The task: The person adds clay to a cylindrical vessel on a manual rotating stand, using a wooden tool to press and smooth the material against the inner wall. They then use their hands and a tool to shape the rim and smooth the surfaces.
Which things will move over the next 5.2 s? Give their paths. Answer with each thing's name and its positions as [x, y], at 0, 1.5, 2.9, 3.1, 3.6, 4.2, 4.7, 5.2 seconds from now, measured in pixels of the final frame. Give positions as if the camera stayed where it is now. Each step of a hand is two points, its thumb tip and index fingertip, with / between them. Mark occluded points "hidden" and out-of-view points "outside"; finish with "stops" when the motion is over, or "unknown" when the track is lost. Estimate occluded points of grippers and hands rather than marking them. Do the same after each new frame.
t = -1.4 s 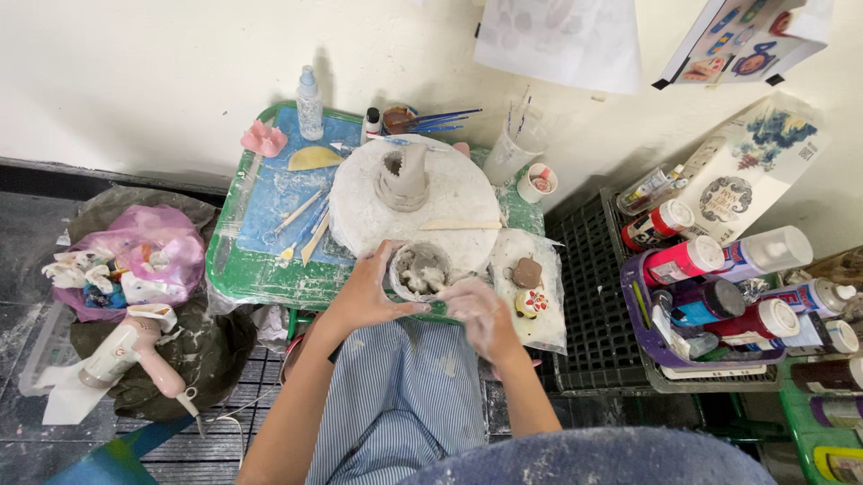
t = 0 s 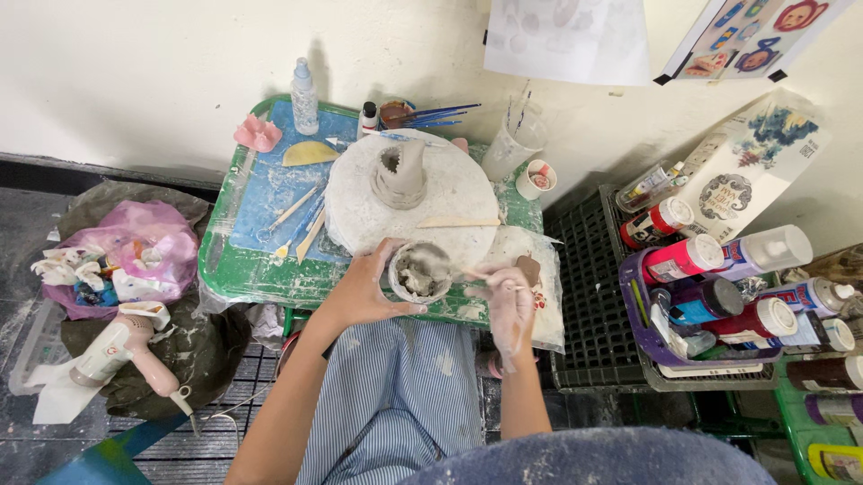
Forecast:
clay-coated wooden modeling tool: [465, 276] [459, 295] [476, 308] [477, 317] [516, 261] [435, 241] [440, 228] [507, 248]
left hand: [422, 313]/[408, 240] [416, 313]/[403, 241] [444, 312]/[409, 254] [451, 311]/[413, 255] [436, 310]/[405, 251] [425, 314]/[405, 244] stops
right hand: [501, 276]/[486, 280] [508, 311]/[485, 311] [515, 329]/[502, 334] [516, 334]/[498, 337] [564, 280]/[554, 273] [449, 214]/[434, 226] [471, 190]/[460, 202] [563, 224]/[544, 231]

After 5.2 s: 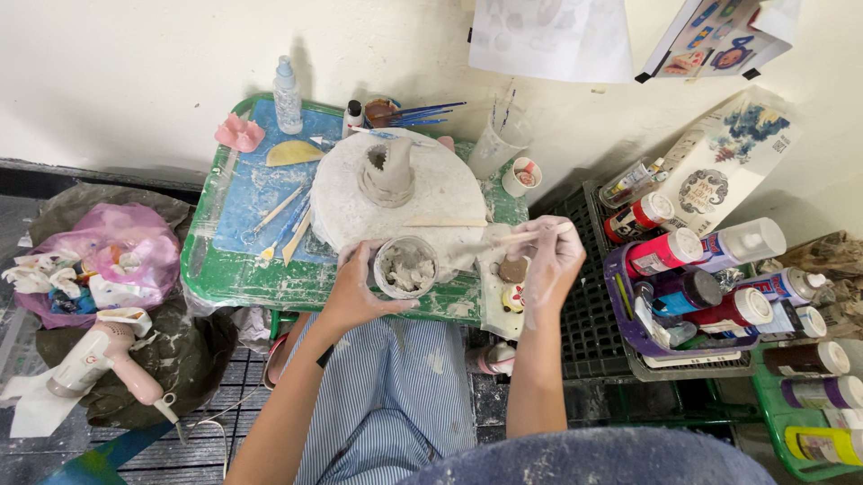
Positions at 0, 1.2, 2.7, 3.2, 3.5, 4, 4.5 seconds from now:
clear plastic tub of wet clay: [405, 268] [405, 271] [381, 256] stops
clay-coated wooden modeling tool: [496, 244] [474, 253] [429, 301] [428, 270] [441, 281] [473, 267] [460, 296]
left hand: [411, 307]/[387, 242] [408, 312]/[389, 242] [397, 290]/[361, 234] stops
right hand: [551, 218]/[533, 225] [526, 245]/[512, 249] [453, 337]/[447, 335] [455, 285]/[446, 278] [468, 303]/[459, 295] [505, 295]/[493, 285] [503, 314]/[483, 311]

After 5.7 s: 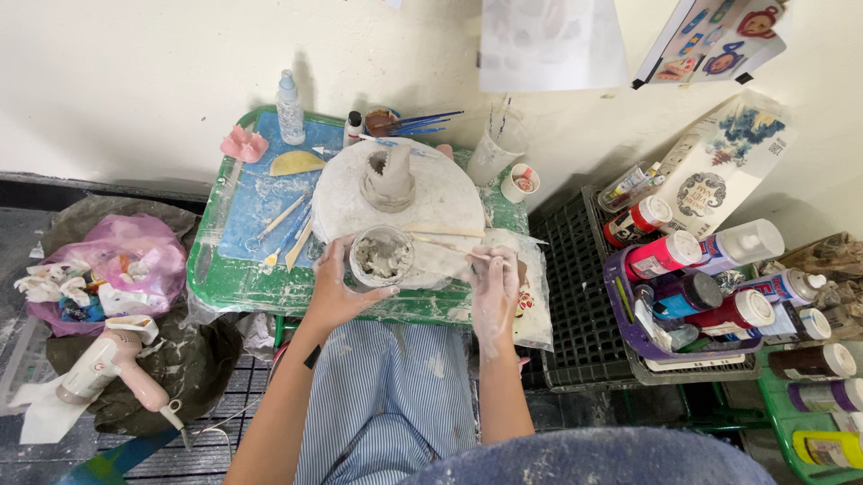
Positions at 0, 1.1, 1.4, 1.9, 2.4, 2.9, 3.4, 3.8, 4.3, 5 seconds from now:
clear plastic tub of wet clay: [382, 257] [381, 245] [384, 241] [342, 194] [340, 198] [343, 201] [335, 187] [365, 220] [382, 225] [355, 216]
clay-coated wooden modeling tool: [456, 249] [493, 234] [486, 191] [461, 152] [473, 101] stops
round white pottery turntable: [398, 212] [398, 212] [398, 212] [398, 212] [398, 212] [398, 212] [398, 212] [400, 201] [403, 181] [403, 181]
cylindrical clay vessel: [388, 181] [388, 181] [388, 181] [388, 181] [406, 164] [411, 146] [401, 125] stops
left hand: [394, 292]/[362, 235] [404, 271]/[354, 229] [400, 275]/[363, 218] [365, 227]/[322, 169] [364, 226]/[322, 175] [365, 231]/[323, 177] [358, 220]/[306, 166] [392, 246]/[336, 198] [406, 258]/[360, 199] [379, 246]/[329, 194]
right hand: [497, 257]/[492, 252] [537, 256]/[520, 248] [523, 196]/[507, 194] [475, 166]/[487, 156] [398, 171]/[450, 116] [425, 179]/[457, 122] [446, 187]/[451, 173] [435, 171]/[437, 150] [428, 185]/[427, 163] [424, 180]/[430, 153]

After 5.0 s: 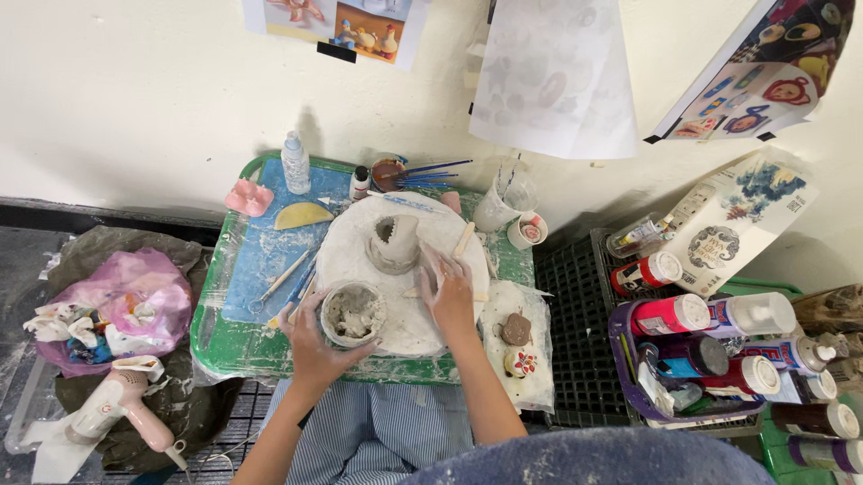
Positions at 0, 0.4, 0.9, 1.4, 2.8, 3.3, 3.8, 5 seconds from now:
clear plastic tub of wet clay: [352, 314] [354, 317] [356, 319] [351, 313] [335, 305] [347, 301] [345, 295] [347, 287]
cylindrical clay vessel: [394, 244] [394, 244] [394, 244] [394, 244] [413, 238] stops
left hand: [375, 343]/[327, 294] [378, 344]/[328, 295] [380, 347]/[330, 298] [372, 344]/[328, 291] [354, 335]/[317, 277] [361, 334]/[324, 275] [360, 326]/[328, 268] [362, 319]/[330, 262]
right hand: [423, 271]/[429, 246] [443, 267]/[461, 238] [442, 248]/[455, 208] [440, 226]/[444, 192] [446, 249]/[445, 234] [449, 258]/[450, 238] [443, 262]/[456, 246] [443, 261]/[447, 251]

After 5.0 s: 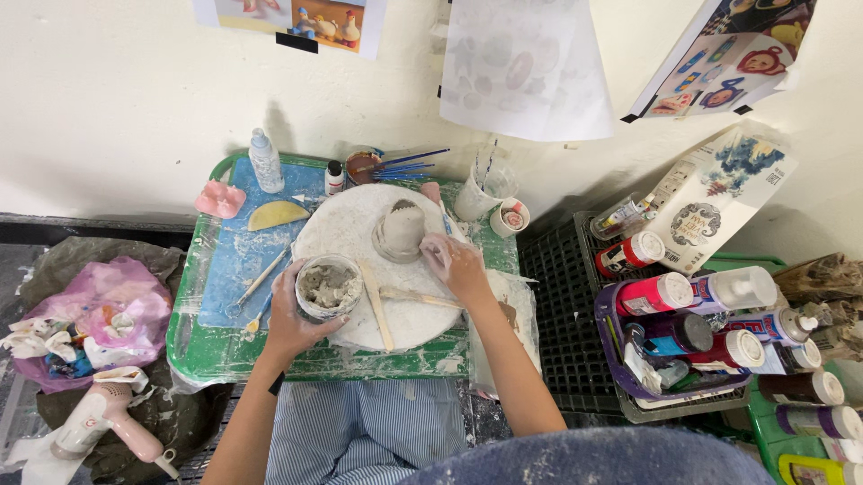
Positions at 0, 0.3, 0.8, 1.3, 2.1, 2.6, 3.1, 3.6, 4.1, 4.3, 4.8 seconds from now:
clear plastic tub of wet clay: [328, 287] [329, 287] [330, 291] [331, 295] [298, 312] [310, 319] [316, 348] [325, 383] [384, 412] [409, 408] [479, 316]
round white pottery turntable: [380, 267] [380, 267] [380, 267] [380, 267] [385, 269] [384, 271] [386, 270] [381, 280] [383, 291] stops
cylindrical clay vessel: [399, 230] [399, 230] [399, 230] [399, 230] [399, 230] [399, 230] [399, 230] [399, 230] [399, 230] [399, 230] [387, 301]
left hand: [345, 318]/[309, 262] [347, 319]/[309, 262] [348, 322]/[310, 265] [351, 324]/[303, 271] [324, 338]/[279, 287] [331, 350]/[282, 295] [335, 381]/[297, 319] [346, 418]/[305, 352] [398, 444]/[356, 385] [414, 453]/[384, 375] [385, 339]/[363, 271]
right hand: [425, 253]/[428, 243] [435, 253]/[445, 235] [426, 253]/[439, 238] [428, 260]/[445, 238] [435, 301]/[435, 298] [458, 289]/[457, 285] [418, 308]/[420, 305] [412, 346]/[412, 333] [367, 458]/[414, 365] [392, 442]/[440, 361] [449, 332]/[515, 299]

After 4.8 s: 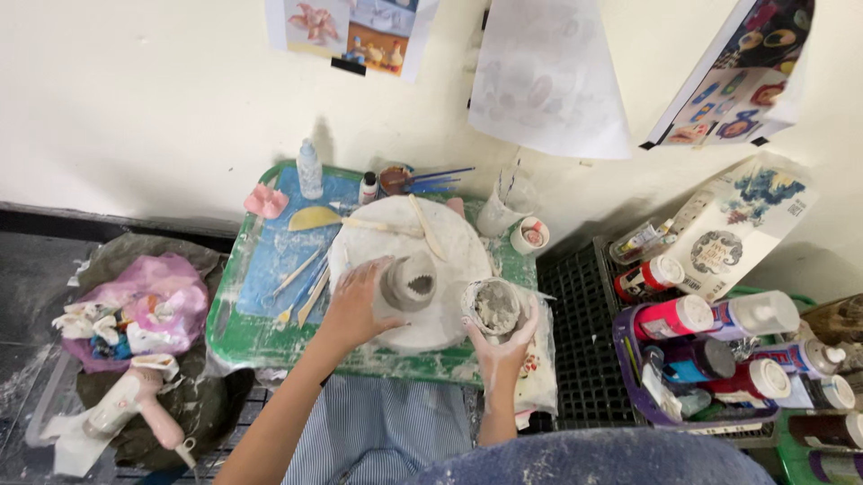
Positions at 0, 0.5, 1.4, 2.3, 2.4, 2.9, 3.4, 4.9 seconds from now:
clear plastic tub of wet clay: [495, 309] [478, 275] [438, 287] [408, 287] [409, 286] [403, 289] [399, 290] [398, 297]
clay-coated wooden modeling tool: [382, 226] [382, 226] [382, 226] [382, 226] [382, 226] [494, 211] [460, 252] [479, 301]
round white pottery turntable: [409, 272] [411, 255] stops
cylindrical clay vessel: [410, 283] [412, 273] [397, 227] stops
left hand: [404, 325]/[388, 258] [410, 312]/[392, 234] [423, 330]/[404, 292] [417, 323]/[382, 262] [417, 323]/[382, 263] [413, 324]/[381, 263] [407, 325]/[385, 264] [405, 331]/[384, 270]
right hand: [466, 322]/[531, 295] [454, 289]/[514, 269] [452, 318]/[485, 276] [463, 227]/[467, 217] [449, 214]/[463, 199] [502, 221]/[493, 217] [461, 259]/[460, 249] [482, 309]/[480, 306]

